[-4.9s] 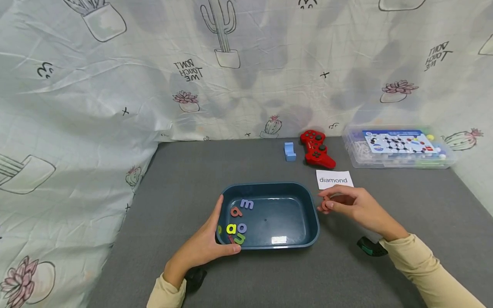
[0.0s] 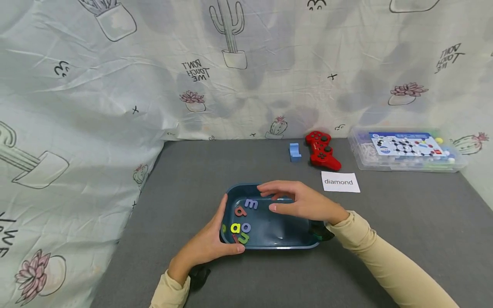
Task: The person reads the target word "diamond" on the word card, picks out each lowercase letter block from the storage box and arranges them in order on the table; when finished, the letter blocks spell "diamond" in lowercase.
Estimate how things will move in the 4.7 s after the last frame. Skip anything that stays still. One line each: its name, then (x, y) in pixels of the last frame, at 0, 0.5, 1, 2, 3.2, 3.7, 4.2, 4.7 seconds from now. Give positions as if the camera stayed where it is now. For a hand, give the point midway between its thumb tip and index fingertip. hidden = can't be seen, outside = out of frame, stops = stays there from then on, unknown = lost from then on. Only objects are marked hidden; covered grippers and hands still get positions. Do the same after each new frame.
red letter i block: (236, 240) (236, 240) (236, 240) hidden hidden hidden (251, 221) (258, 217)
right hand: (262, 199) (244, 214) (236, 227) (233, 247) (230, 236) (241, 228) (250, 224) (258, 220)

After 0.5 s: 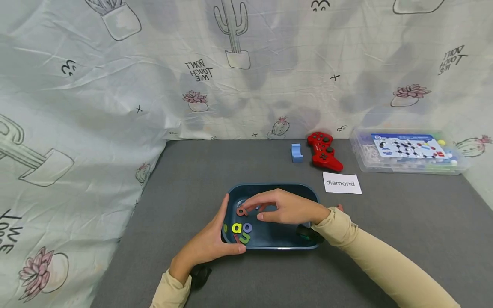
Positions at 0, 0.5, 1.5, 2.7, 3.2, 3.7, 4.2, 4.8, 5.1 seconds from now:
red letter i block: (236, 239) (236, 239) hidden hidden hidden (252, 221) (260, 217) (270, 213) hidden
right hand: (246, 214) (238, 226) (235, 247) (231, 236) (243, 227) (251, 224) (260, 219) (269, 217) (267, 213)

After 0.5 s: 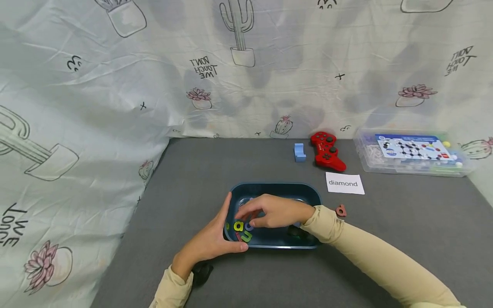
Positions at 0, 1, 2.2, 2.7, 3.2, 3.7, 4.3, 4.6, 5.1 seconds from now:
red letter i block: (238, 237) hidden hidden hidden (255, 219) (263, 216) (273, 211) hidden hidden
right hand: (240, 224) (237, 245) (234, 234) (245, 225) (254, 222) (262, 218) (272, 216) (270, 211) (279, 210)

